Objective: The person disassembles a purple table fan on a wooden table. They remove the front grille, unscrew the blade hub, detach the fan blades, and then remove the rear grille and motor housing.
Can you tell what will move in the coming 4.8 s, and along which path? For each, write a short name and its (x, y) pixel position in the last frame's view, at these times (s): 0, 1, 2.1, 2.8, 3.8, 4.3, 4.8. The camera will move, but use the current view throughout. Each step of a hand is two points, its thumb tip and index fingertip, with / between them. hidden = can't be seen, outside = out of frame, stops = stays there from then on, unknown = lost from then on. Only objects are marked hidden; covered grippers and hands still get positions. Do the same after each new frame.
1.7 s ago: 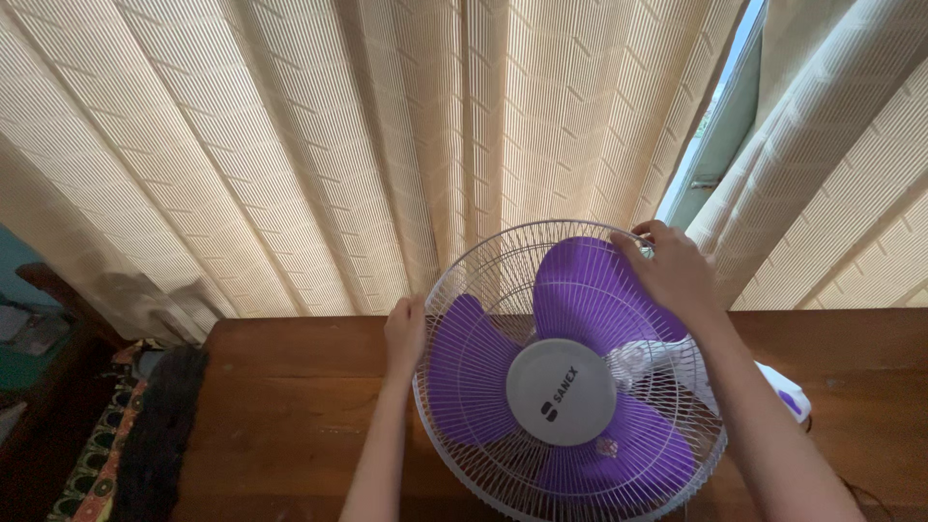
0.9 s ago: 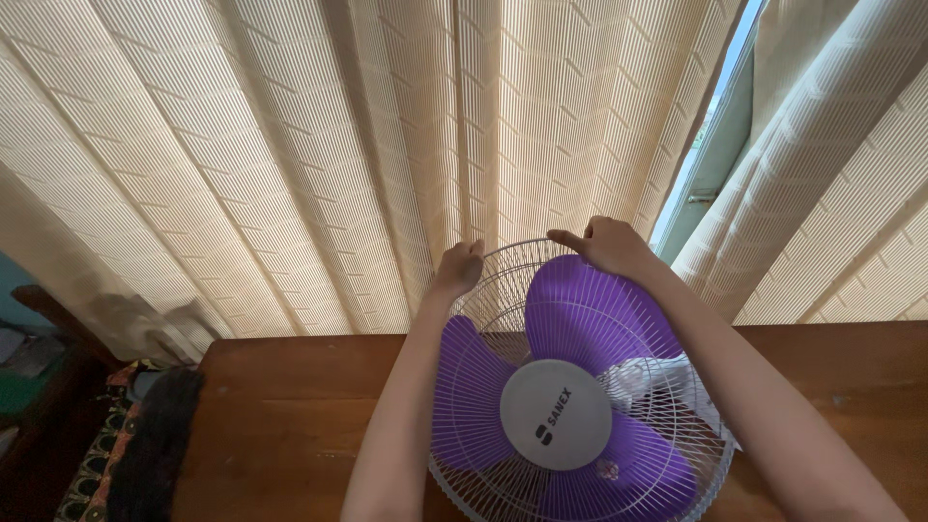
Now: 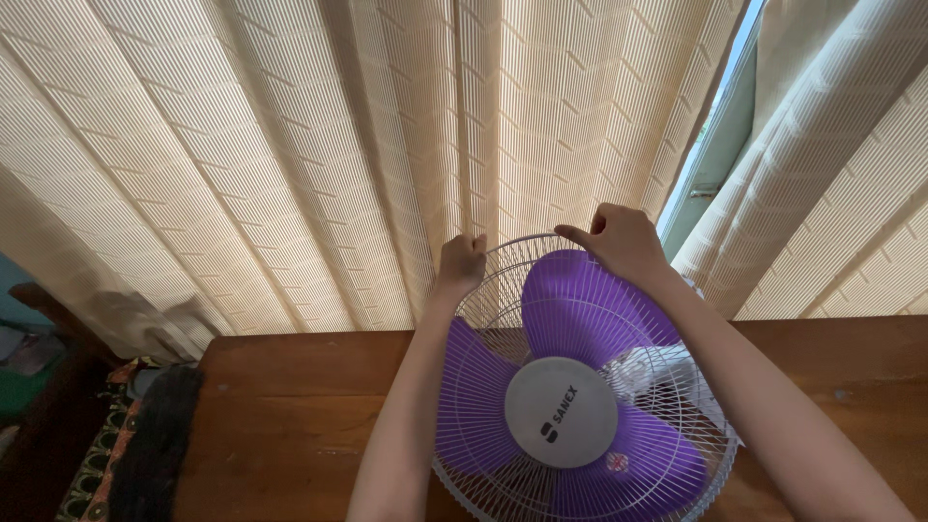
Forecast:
white plastic rim ring: (580, 389) (579, 369) (580, 373) (581, 373) (582, 377) (580, 384) (580, 396)
left hand: (482, 235)/(478, 263) (405, 304)/(416, 335) (408, 302)/(418, 332) (409, 310)/(417, 332) (395, 370)/(404, 382) (410, 424)/(413, 422) (415, 426)/(413, 425)
right hand: (558, 232)/(599, 244) (425, 281)/(474, 271) (425, 288)/(471, 274) (424, 290)/(469, 272) (421, 293)/(463, 270) (491, 260)/(487, 246) (634, 254)/(635, 253)

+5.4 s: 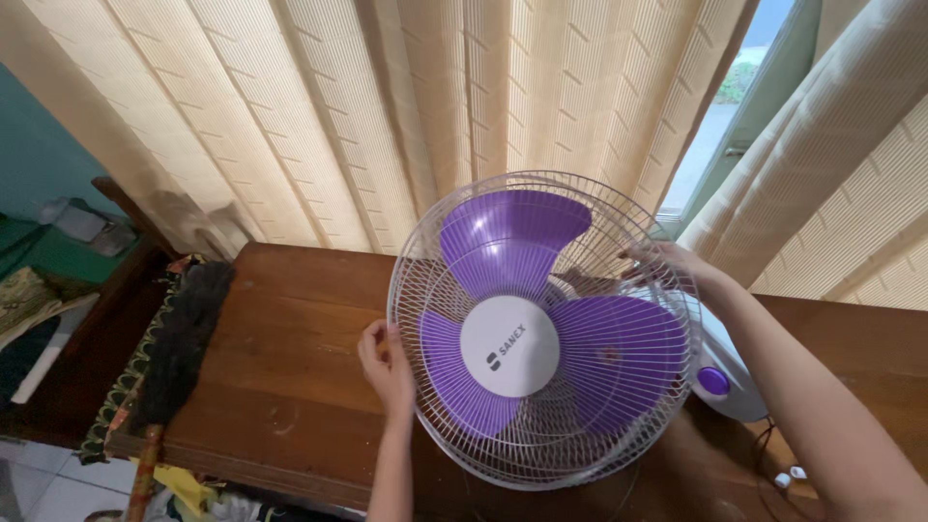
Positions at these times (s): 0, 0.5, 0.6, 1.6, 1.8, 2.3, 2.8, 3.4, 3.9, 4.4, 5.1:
white plastic rim ring: (547, 334) (587, 322) (590, 315) (202, 227) (172, 307) (245, 382) (316, 350) (341, 342) stops
white front grille with logo disc: (513, 344) (513, 344) (513, 344) (513, 344) (513, 344) (513, 344) (513, 344) (513, 344) (509, 348) (505, 339) (484, 347)
left hand: (392, 326)/(390, 326) (394, 337)/(396, 332) (380, 341)/(381, 334) (48, 345)/(117, 325) outside/(41, 344) (115, 433)/(100, 408) (183, 397)/(175, 391) (256, 380)/(239, 371) (390, 321)/(375, 315) (392, 330)/(395, 336) (370, 349)/(377, 349)
right hand: (631, 248)/(622, 256) (785, 244)/(761, 210) (800, 227)/(780, 195) (341, 210)/(336, 172) (275, 297)/(260, 284) (320, 338)/(317, 342) (363, 342)/(364, 345) (327, 385)/(332, 380) (547, 282)/(564, 252) (632, 284)/(659, 259) (599, 284)/(632, 243)

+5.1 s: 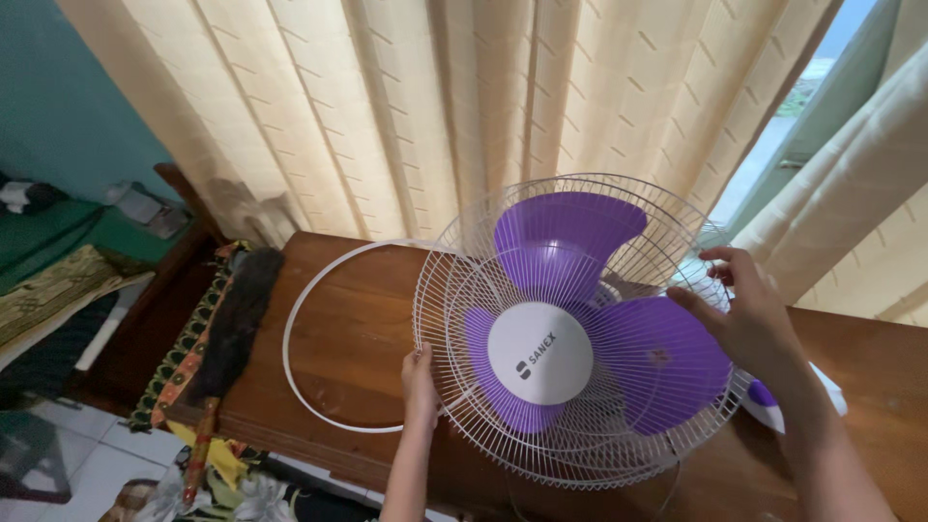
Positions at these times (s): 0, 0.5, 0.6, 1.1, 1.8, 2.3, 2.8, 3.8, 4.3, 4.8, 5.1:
white plastic rim ring: (394, 335) (394, 335) (394, 335) (394, 335) (365, 329) (329, 338) stops
white front grille with logo disc: (545, 349) (382, 338) (327, 330) (251, 364) (242, 320) (292, 333) (308, 332) (319, 330) stops
left hand: (424, 345)/(428, 346) (250, 400)/(259, 376) (188, 413)/(211, 375) (137, 448)/(124, 411) (182, 431)/(144, 422) (242, 416)/(203, 406) (261, 412)/(221, 403) (379, 355)/(365, 347) (536, 354)/(525, 330) (555, 366)/(559, 355) (557, 368)/(559, 363)
right hand: (673, 293)/(706, 255) (526, 311)/(545, 228) (490, 317)/(494, 238) (405, 300)/(396, 305) (361, 432)/(352, 418) (374, 390)/(378, 383) (408, 353)/(414, 351) (504, 349)/(499, 330) (558, 346)/(569, 299) (552, 344)/(551, 308) (550, 342)/(558, 312)

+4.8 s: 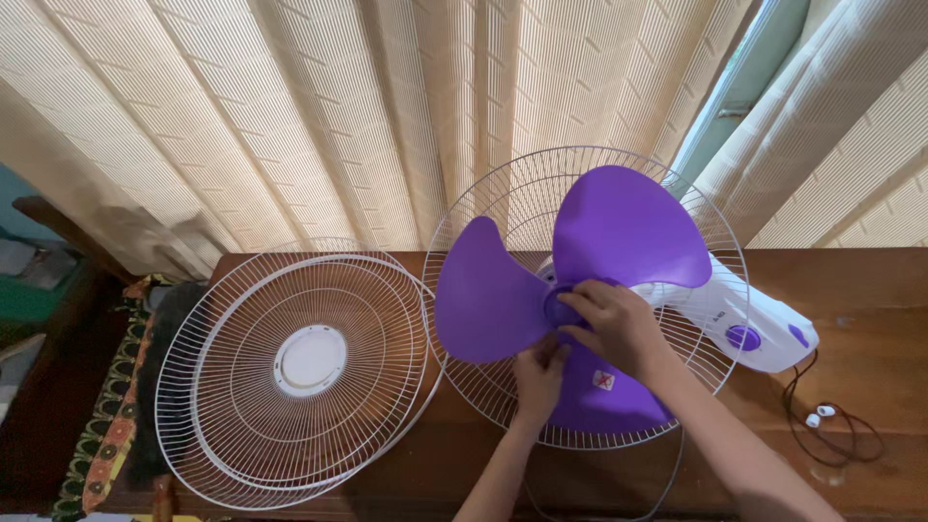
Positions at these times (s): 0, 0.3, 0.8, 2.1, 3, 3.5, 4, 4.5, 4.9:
left hand: (565, 347)/(566, 335) (567, 348)/(567, 342) (566, 349)/(566, 337) (570, 336)/(537, 288) (588, 364)/(558, 332) (547, 335)/(542, 274) (555, 332)/(545, 282) stops
right hand: (569, 332)/(563, 296) (567, 330)/(570, 298) (562, 325)/(578, 301) (546, 317)/(579, 302) (555, 331)/(590, 300) (568, 330)/(559, 298) (569, 334)/(582, 289) (565, 333)/(594, 306) (571, 335)/(567, 293)

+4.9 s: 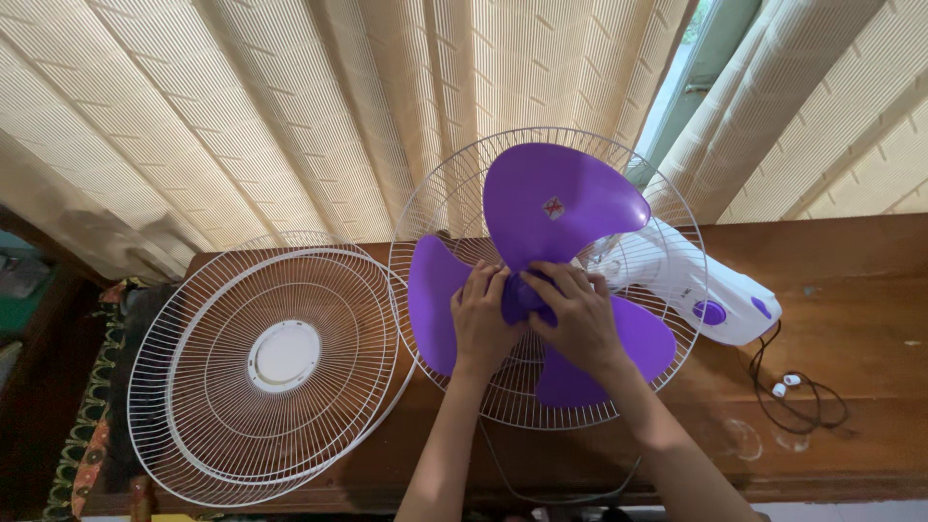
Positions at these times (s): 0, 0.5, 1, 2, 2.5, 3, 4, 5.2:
left hand: (527, 318)/(507, 269) (522, 314)/(502, 269) (533, 320)/(500, 272) (527, 350)/(515, 325) (540, 342)/(507, 297) (537, 333)/(515, 306) (533, 310)/(526, 261) (530, 311)/(510, 265)
right hand: (534, 317)/(527, 276) (520, 320)/(540, 273) (540, 323)/(553, 294) (539, 327)/(553, 279) (541, 323)/(558, 288) (528, 317)/(554, 303) (533, 318)/(528, 275) (532, 323)/(534, 275)

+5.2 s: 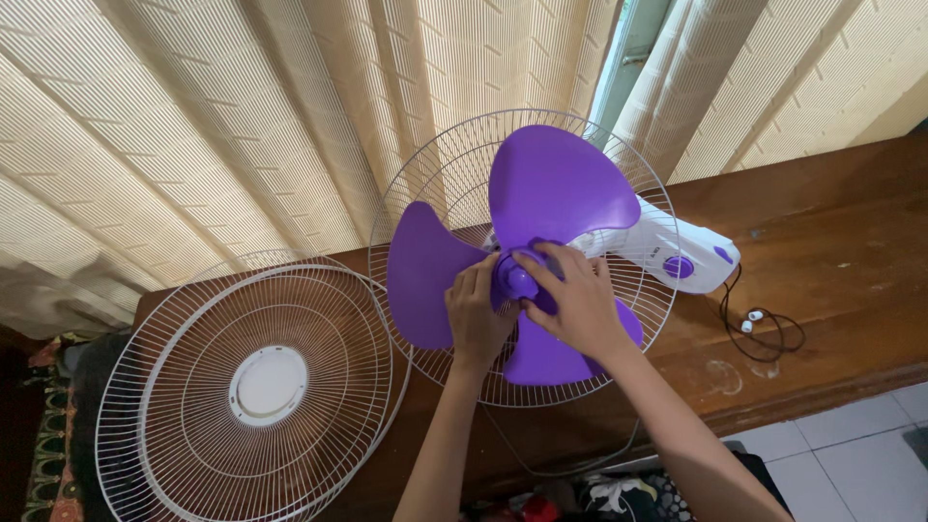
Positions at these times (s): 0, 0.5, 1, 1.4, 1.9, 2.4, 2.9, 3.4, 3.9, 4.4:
right hand: (528, 308)/(525, 259) (527, 305)/(523, 264) (509, 300)/(541, 269) (520, 300)/(517, 262) (524, 301)/(514, 269) (527, 304)/(516, 262) (512, 310)/(543, 272) (523, 300)/(515, 260) (516, 300)/(526, 255) (529, 300)/(527, 264)

